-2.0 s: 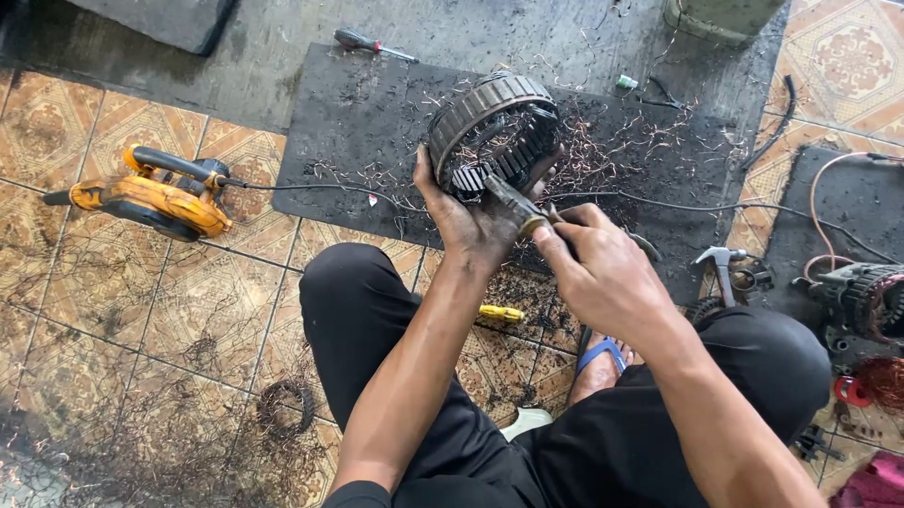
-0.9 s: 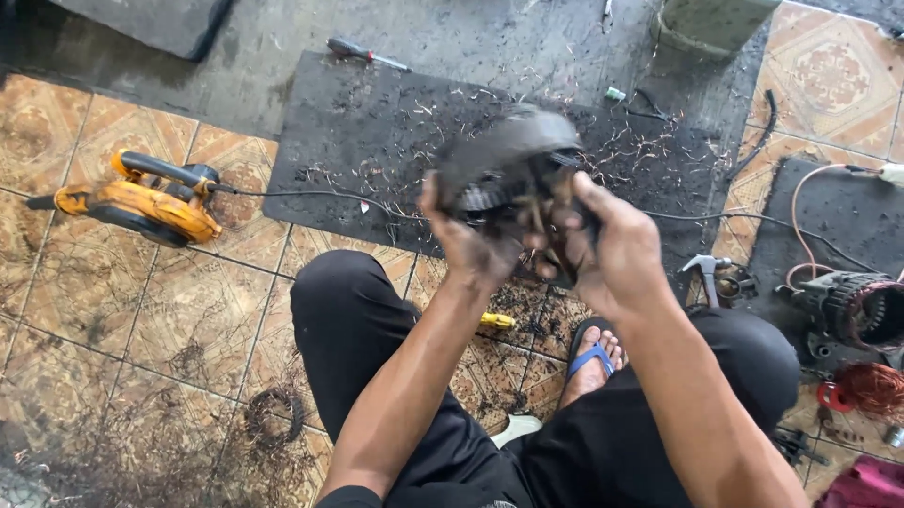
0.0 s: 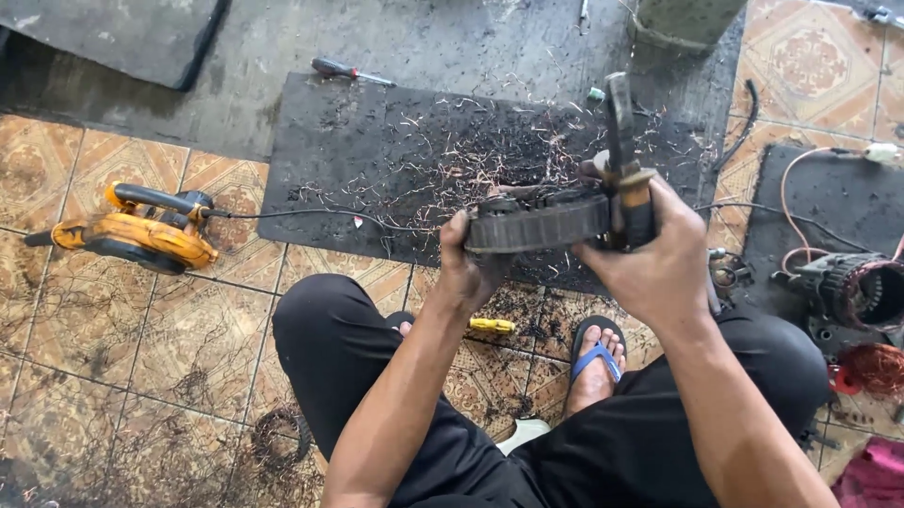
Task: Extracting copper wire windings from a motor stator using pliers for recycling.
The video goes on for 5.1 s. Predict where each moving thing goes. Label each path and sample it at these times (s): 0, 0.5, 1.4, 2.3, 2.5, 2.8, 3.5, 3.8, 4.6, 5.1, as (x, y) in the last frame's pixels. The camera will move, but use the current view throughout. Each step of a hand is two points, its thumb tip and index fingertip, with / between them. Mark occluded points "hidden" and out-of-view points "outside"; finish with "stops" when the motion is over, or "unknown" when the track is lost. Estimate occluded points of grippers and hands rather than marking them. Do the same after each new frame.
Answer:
ring-shaped metal motor stator: (540, 222) (598, 213) (531, 189) (521, 175) (516, 173) (503, 161) (524, 178) (503, 172) (510, 174) (492, 171)
large pliers with yellow-black handles: (627, 176) (681, 176) (689, 183) (535, 226) (530, 229) (526, 228) (551, 228) (533, 243) (533, 243) (562, 216)
left hand: (457, 224)/(511, 210) (480, 198)/(448, 161) (487, 192)/(519, 165) (469, 189)/(489, 154) (452, 179)/(489, 155) (435, 157)/(482, 153) (467, 179)/(506, 171) (451, 175)/(483, 155) (456, 191)/(471, 141) (432, 172)/(471, 158)
right hand: (565, 232)/(589, 177) (619, 213)/(658, 201) (692, 255)/(672, 221) (552, 192)/(553, 229) (547, 214)/(539, 244) (536, 232)/(514, 276) (568, 222)/(564, 256) (534, 266)/(541, 275) (544, 248)/(531, 278) (596, 197)/(602, 248)

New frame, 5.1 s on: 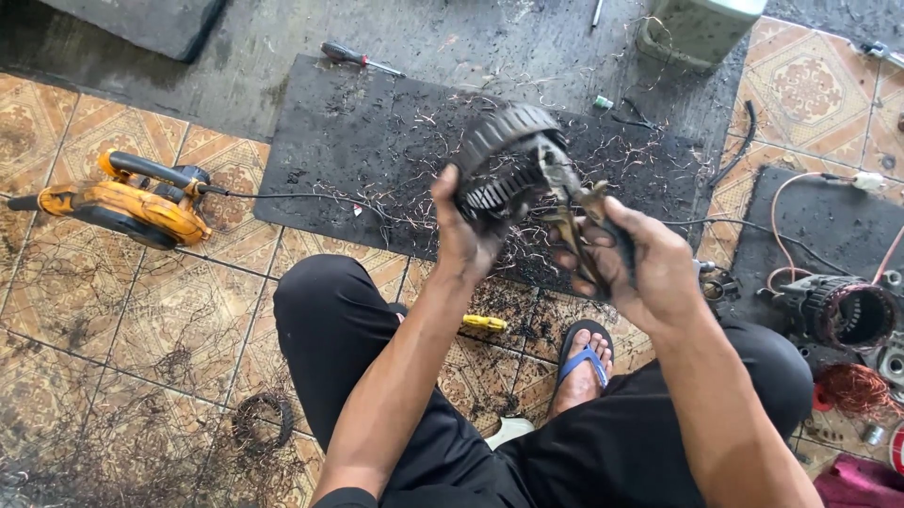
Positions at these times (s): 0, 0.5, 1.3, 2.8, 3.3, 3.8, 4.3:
ring-shaped metal motor stator: (506, 162) (487, 159) (571, 237) (507, 177) (455, 172) (335, 204) (86, 291)
large pliers with yellow-black handles: (576, 209) (613, 218) (645, 199) (531, 234) (638, 192) (697, 209) hidden
left hand: (448, 159)/(485, 149) (427, 171)/(480, 161) (511, 212)/(538, 190) (459, 183)/(449, 150) (376, 155)/(440, 150) (218, 219)/(386, 145) (19, 345)/(227, 228)
right hand: (611, 192)/(613, 242) (637, 223)/(601, 237) (602, 260)/(634, 220) (486, 285)/(513, 272) (587, 219)/(612, 216) (659, 226)/(671, 222) (723, 243)/(747, 245)

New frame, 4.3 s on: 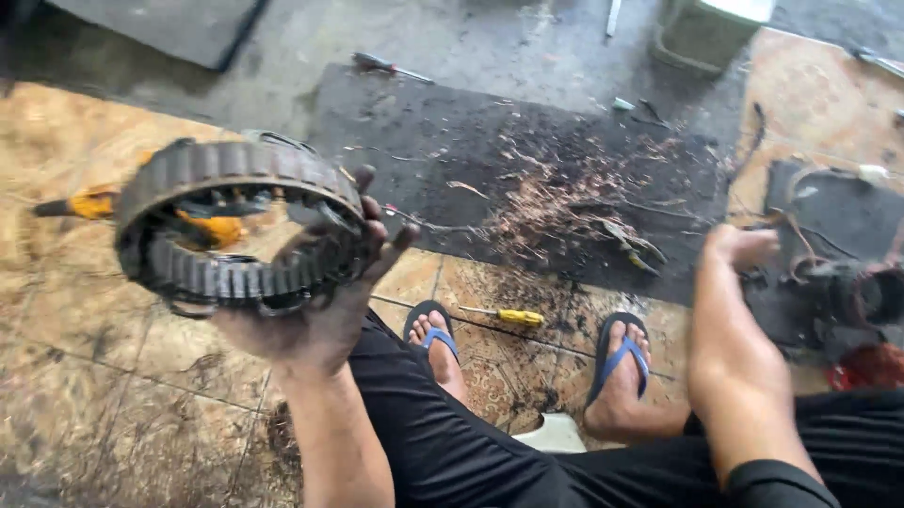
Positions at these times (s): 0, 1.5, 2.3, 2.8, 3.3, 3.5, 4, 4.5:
ring-shaped metal motor stator: (240, 226) (592, 146) (572, 136) (600, 151) (593, 153) (597, 152) (555, 117) (570, 121)
large pliers with yellow-black handles: hidden (641, 198) (623, 202) (649, 167) (608, 200) (609, 194) (637, 180) (651, 159)
left hand: (186, 272)/(356, 176) (565, 138)/(531, 133) (525, 119)/(544, 123) (564, 138)/(563, 141) (560, 142)/(556, 139) (565, 146)/(554, 138) (503, 96)/(520, 105) (522, 96)/(540, 113)
right hand: (741, 233)/(765, 233) (647, 222)/(657, 231) (637, 204)/(641, 243) (668, 132)/(665, 172) (612, 212)/(612, 229) (615, 204)/(620, 234) (650, 182)/(636, 218) (669, 154)/(656, 210)

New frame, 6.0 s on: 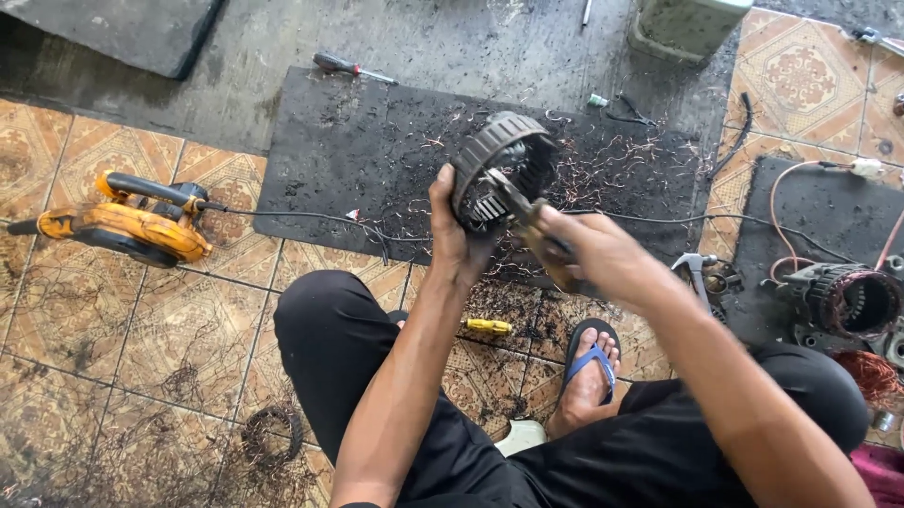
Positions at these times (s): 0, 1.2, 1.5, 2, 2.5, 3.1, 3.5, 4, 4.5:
ring-shaped metal motor stator: (504, 171) (566, 229) (548, 212) (506, 170) (510, 174) (535, 172) (500, 172) (507, 168) (509, 170)
large pliers with yellow-black handles: (535, 223) (602, 188) (616, 173) (546, 228) (545, 226) (562, 201) (550, 218) (544, 213) (532, 214)
left hand: (443, 155)/(482, 150) (533, 208)/(558, 220) (519, 192)/(533, 201) (475, 175)/(475, 161) (485, 178)/(474, 156) (509, 170)/(509, 166) (449, 168)/(479, 172) (485, 172)/(483, 179) (480, 161)/(486, 173)
right hand: (542, 206)/(542, 261) (598, 230)/(614, 203) (591, 230)/(602, 214) (572, 205)/(577, 240) (562, 198)/(563, 234) (586, 168)/(580, 211) (548, 236)/(559, 259) (539, 231)/(561, 231) (524, 234)/(539, 245)

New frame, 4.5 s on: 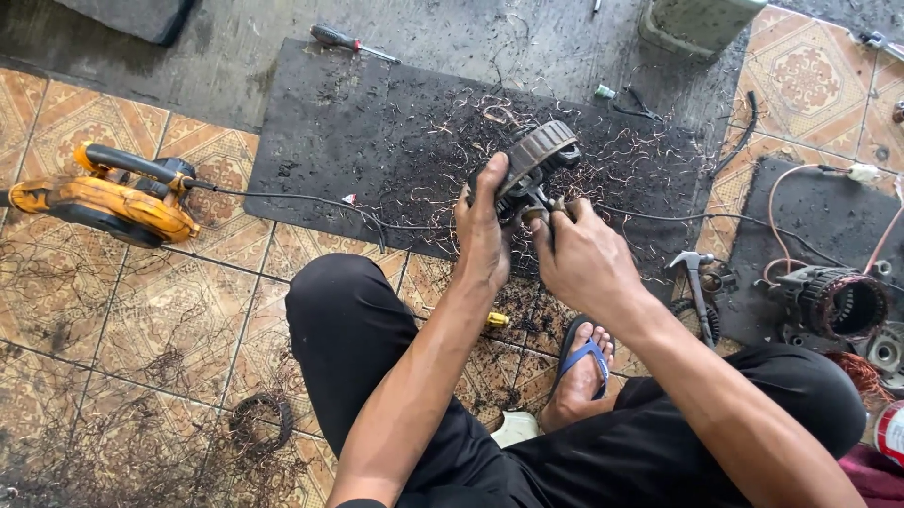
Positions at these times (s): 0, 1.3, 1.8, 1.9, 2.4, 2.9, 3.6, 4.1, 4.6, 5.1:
ring-shaped metal motor stator: (527, 165) (520, 146) (538, 159) (537, 156) (540, 152) (497, 137) (514, 147) (532, 155) (520, 150) (541, 172)
large pliers with yellow-black handles: (544, 210) (568, 195) (552, 214) (551, 212) (552, 207) (554, 212) (550, 220) (545, 222) (545, 200) (645, 149)
left hand: (500, 155)/(499, 166) (457, 134)/(495, 136) (502, 155)/(494, 139) (501, 153)/(494, 140) (521, 163)/(501, 129) (429, 133)/(468, 122) (458, 139)/(495, 138) (479, 149)/(506, 149) (437, 138)/(505, 137) (464, 173)/(548, 163)
right hand: (536, 232)/(548, 242) (571, 204)/(577, 217) (543, 233)/(564, 247) (543, 230)/(562, 252) (544, 221)/(560, 248) (572, 207)/(565, 262) (563, 218)/(559, 251) (557, 206)/(546, 242) (566, 192)/(550, 238) (586, 210)/(619, 180)

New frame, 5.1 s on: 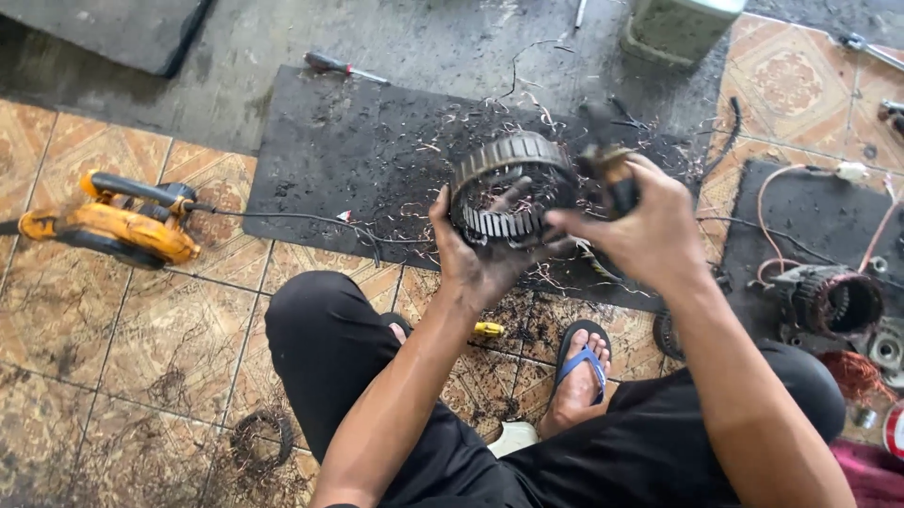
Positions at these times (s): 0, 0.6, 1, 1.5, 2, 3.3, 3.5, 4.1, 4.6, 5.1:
ring-shaped metal motor stator: (513, 186) (558, 232) (506, 186) (512, 184) (492, 176) (495, 180) (469, 167) (477, 176) (503, 182) (454, 159)
large pliers with yellow-black handles: (607, 161) (601, 197) (642, 193) (526, 224) (522, 220) (520, 219) (512, 223) (528, 221) (508, 225) (501, 233)
left hand: (439, 191)/(522, 177) (510, 224)/(539, 220) (461, 190)/(484, 177) (469, 198)/(491, 197) (443, 164)/(475, 174) (440, 175)/(480, 178) (404, 169)/(453, 168) (402, 179)/(448, 167) (436, 190)/(476, 178) (383, 156)/(442, 152)
right hand: (554, 220)/(588, 190) (600, 232)/(617, 208) (672, 198)/(639, 225) (554, 192)/(559, 232) (526, 214)/(513, 266) (535, 223)/(522, 259) (527, 229)/(519, 268) (536, 240)/(528, 247) (507, 239)/(519, 257) (516, 225)/(518, 265)

